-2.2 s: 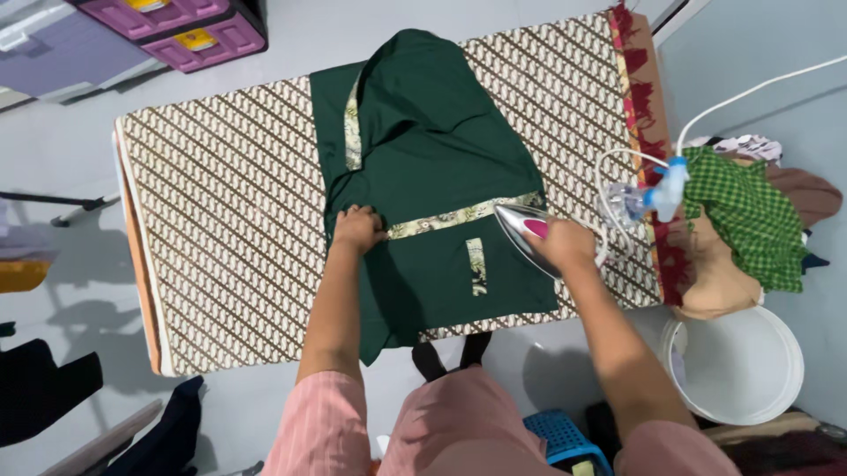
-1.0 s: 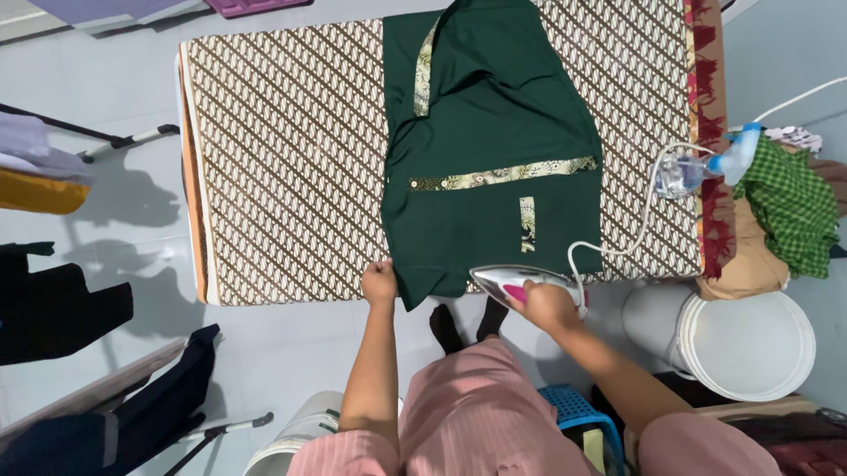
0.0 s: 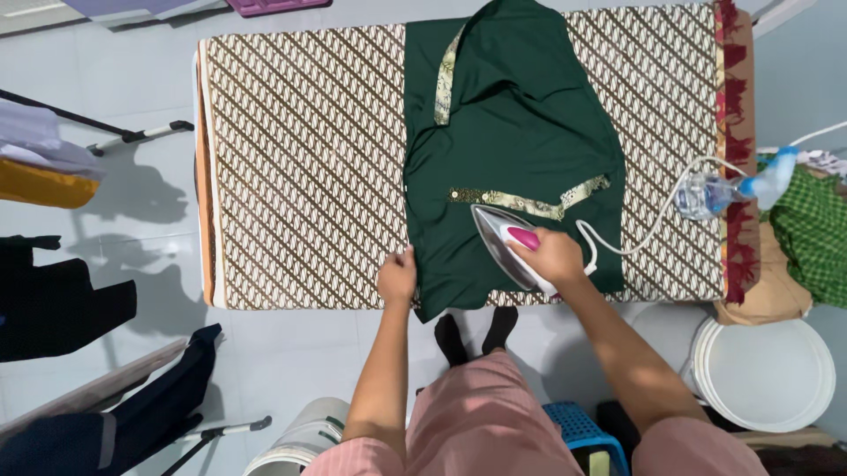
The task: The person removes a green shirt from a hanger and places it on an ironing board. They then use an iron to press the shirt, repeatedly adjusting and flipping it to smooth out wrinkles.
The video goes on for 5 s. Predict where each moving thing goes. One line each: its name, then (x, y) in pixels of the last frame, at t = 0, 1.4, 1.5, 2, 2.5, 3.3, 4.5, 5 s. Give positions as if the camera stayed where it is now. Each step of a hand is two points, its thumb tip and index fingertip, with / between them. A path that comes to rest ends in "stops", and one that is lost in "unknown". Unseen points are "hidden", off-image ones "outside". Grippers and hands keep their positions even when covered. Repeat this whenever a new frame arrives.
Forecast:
white and pink iron: (516, 247) (649, 124) (650, 126) (649, 131) (649, 131) (649, 131) (547, 235) (543, 275)
dark green shirt with patterned trim: (510, 169) (492, 156) (493, 156) (489, 154) (491, 157) (504, 157) (502, 166) (500, 172)
left hand: (409, 249)/(403, 260) (406, 198)/(396, 199) (406, 198)/(397, 200) (401, 195)/(395, 197) (455, 266)/(454, 246) (401, 268)/(398, 279) (415, 288)/(401, 296) (411, 289)/(409, 303)
right hand: (508, 245)/(530, 242) (644, 135)/(655, 139) (640, 154)/(650, 159) (581, 177)/(594, 179) (511, 253)/(528, 227) (592, 264)/(611, 269) (525, 236)/(546, 229) (524, 284)/(545, 272)

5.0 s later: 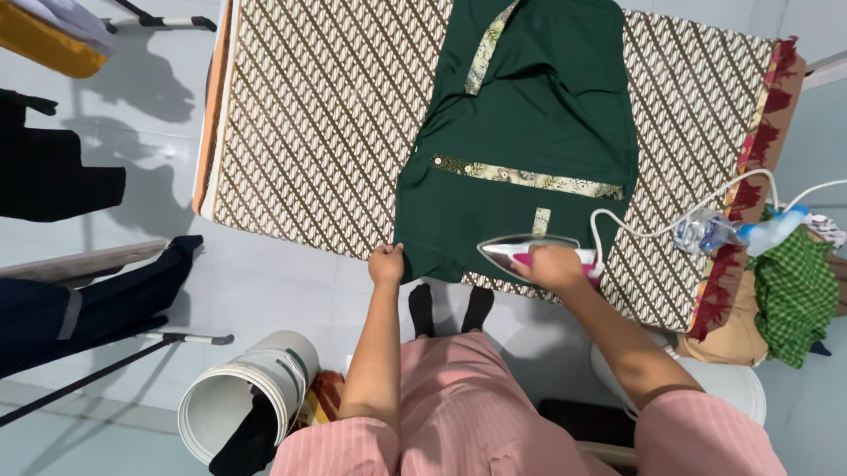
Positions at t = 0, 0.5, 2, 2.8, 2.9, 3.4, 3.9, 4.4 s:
white and pink iron: (535, 260) (507, 269) (537, 206) (563, 210) (570, 227) (607, 192) (588, 248) (496, 211)
left hand: (401, 243)/(396, 256) (403, 243)/(397, 253) (438, 228)/(444, 186) (485, 240)/(489, 190) (486, 239)/(489, 189) (483, 239)/(486, 189) (442, 220)/(439, 191) (399, 228)/(389, 234)
right hand: (512, 267)/(536, 263) (485, 275)/(506, 272) (529, 191)/(549, 201) (548, 201)/(565, 215) (556, 220)/(572, 234) (600, 176)/(617, 194) (577, 242)/(599, 253) (477, 214)/(498, 212)

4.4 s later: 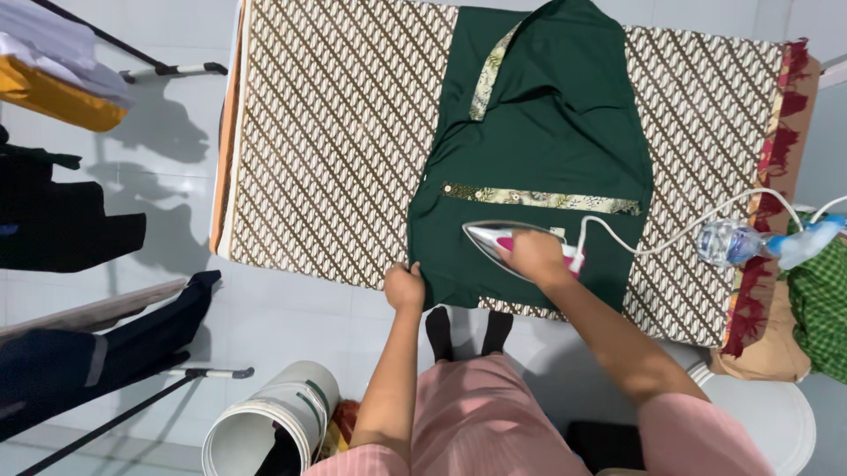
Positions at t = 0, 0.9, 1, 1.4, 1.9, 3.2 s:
white and pink iron: (516, 247) (486, 264) (475, 251) (446, 215) (512, 278) (607, 257)
dark green shirt with patterned trim: (533, 167) (532, 167) (531, 170) (527, 172) (537, 171) (523, 182)
left hand: (417, 262)/(407, 269) (418, 262)/(409, 273) (417, 263)/(409, 273) (419, 266)/(407, 278) (408, 269)/(397, 273) (508, 227)/(500, 220)
right hand: (496, 247)/(517, 244) (465, 272)/(484, 265) (453, 253)/(472, 247) (420, 212)/(441, 209) (496, 268)/(521, 264) (608, 237)/(628, 255)

